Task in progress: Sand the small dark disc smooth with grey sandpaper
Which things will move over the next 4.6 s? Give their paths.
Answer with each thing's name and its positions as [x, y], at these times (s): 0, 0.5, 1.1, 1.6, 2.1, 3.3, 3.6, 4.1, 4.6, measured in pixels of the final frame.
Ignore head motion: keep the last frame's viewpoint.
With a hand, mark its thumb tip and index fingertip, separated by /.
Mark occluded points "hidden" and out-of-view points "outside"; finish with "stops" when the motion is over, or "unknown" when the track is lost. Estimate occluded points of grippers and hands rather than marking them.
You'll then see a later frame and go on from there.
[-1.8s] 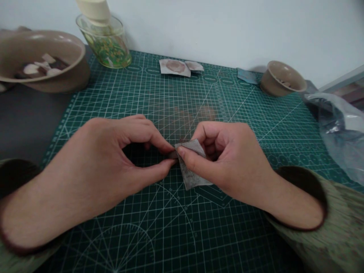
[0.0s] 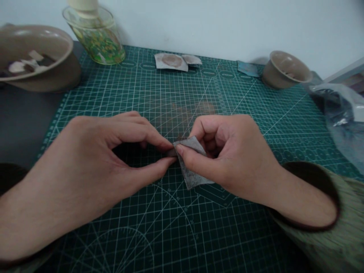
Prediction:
right hand: [163, 163]/[197, 161] [166, 160]/[198, 160] [169, 159]/[198, 161] [172, 158]/[199, 161] [174, 156]/[199, 160] [168, 166]/[200, 161] [169, 161]/[197, 159] [166, 162]/[201, 157] [172, 164]/[201, 162]

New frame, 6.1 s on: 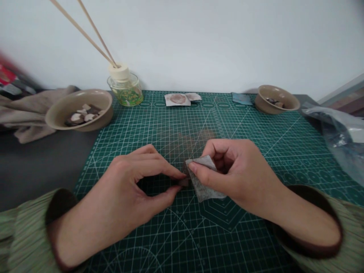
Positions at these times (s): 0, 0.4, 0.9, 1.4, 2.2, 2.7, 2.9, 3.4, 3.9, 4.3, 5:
grey sandpaper piece: [205, 178] [205, 176] [205, 177] [205, 183] [196, 196] [196, 192] [196, 191] [196, 191] [194, 190] [198, 195] [195, 191]
left hand: [174, 181]/[187, 182] [176, 179]/[191, 183] [173, 183]/[186, 187] [177, 178]/[186, 179] [172, 182]/[179, 187] [171, 182]/[179, 183] [170, 183]/[178, 186] [170, 184]/[177, 187] [172, 181]/[180, 187] [169, 184]/[177, 190] [170, 183]/[176, 190]
right hand: [169, 175]/[210, 176] [167, 169]/[211, 173] [172, 171]/[211, 176] [167, 179]/[211, 181] [176, 188]/[198, 191] [173, 187]/[201, 188] [180, 184]/[202, 188] [180, 182]/[199, 188] [182, 182]/[202, 190] [180, 184]/[200, 190] [179, 182]/[201, 187]

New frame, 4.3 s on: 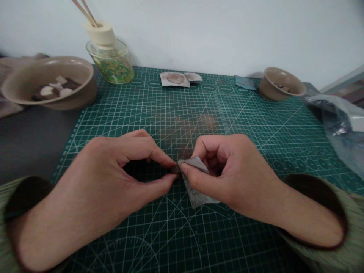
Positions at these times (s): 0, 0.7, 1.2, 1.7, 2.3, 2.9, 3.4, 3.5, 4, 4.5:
grey sandpaper piece: [197, 182] [194, 177] [190, 178] [192, 182] [194, 174] [198, 179] [191, 175] [196, 183] [196, 180] [193, 176]
right hand: [177, 170]/[199, 176] [175, 168]/[200, 173] [173, 171]/[197, 175] [173, 175]/[197, 178] [176, 171]/[200, 173] [177, 173]/[200, 174] [174, 169]/[199, 172] [172, 177]/[199, 175] [175, 171]/[200, 173] [176, 172]/[200, 173]

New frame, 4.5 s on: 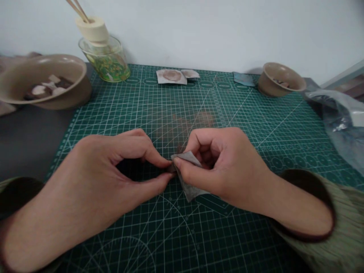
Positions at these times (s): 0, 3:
grey sandpaper piece: [190, 176] [204, 145]
right hand: [173, 172]/[197, 173] [171, 138]/[211, 144]

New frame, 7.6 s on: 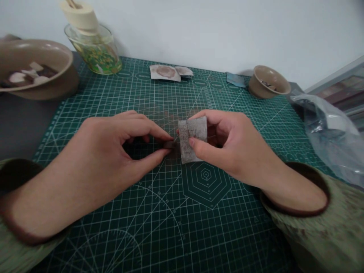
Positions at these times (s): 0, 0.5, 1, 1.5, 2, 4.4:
grey sandpaper piece: [193, 140] [188, 147] [189, 151] [189, 153] [186, 153] [186, 155]
left hand: [164, 148]/[168, 148] [167, 148]/[171, 151] [165, 150]/[172, 152] [164, 151]/[165, 156] [166, 149]/[164, 158] [170, 147]/[162, 154]
right hand: [183, 148]/[190, 147] [158, 145]/[185, 145] [157, 153]/[184, 149] [159, 152]/[182, 153] [156, 156]/[184, 155] [172, 148]/[185, 156]

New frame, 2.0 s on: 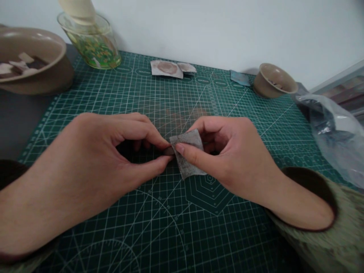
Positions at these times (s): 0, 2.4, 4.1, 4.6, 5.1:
right hand: [157, 157]/[187, 157] [174, 149]/[189, 159] [172, 158]/[191, 157] [172, 154]/[191, 156] [174, 151]/[194, 157]

